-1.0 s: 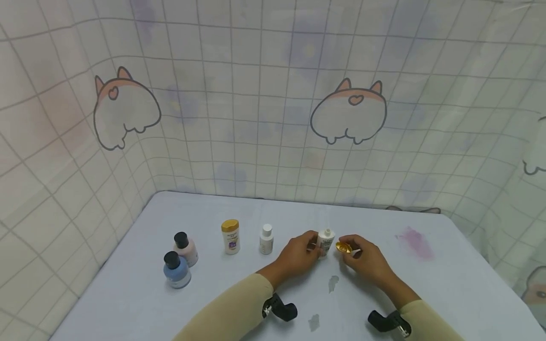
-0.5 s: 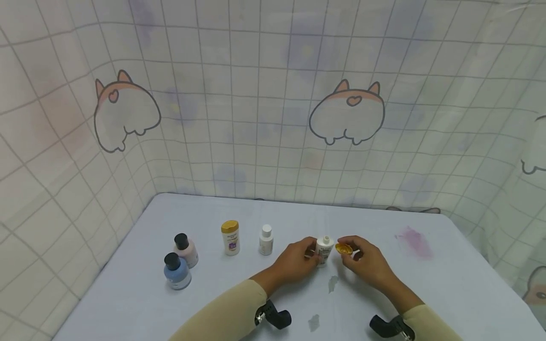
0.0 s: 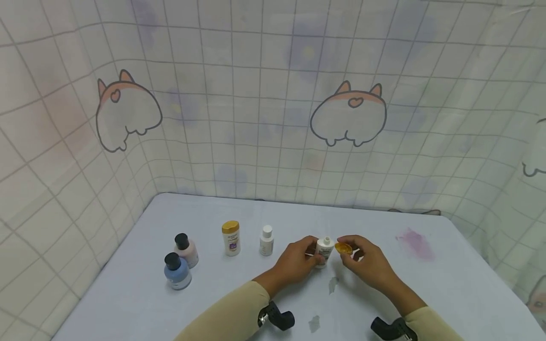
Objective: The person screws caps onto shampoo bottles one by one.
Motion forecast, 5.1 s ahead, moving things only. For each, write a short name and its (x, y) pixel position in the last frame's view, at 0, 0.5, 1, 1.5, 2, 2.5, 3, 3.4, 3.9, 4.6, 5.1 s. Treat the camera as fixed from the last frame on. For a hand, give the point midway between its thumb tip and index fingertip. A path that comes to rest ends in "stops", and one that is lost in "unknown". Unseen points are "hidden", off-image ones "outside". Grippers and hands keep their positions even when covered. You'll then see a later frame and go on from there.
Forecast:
gold bottle cap: (344, 248) (344, 245) (345, 241) (344, 237) (339, 233) (330, 234) (327, 236) stops
right hand: (337, 245) (337, 241) (340, 238) (337, 235) (335, 231) (331, 232) (327, 233) (326, 233) (324, 236) (327, 240) (326, 240)

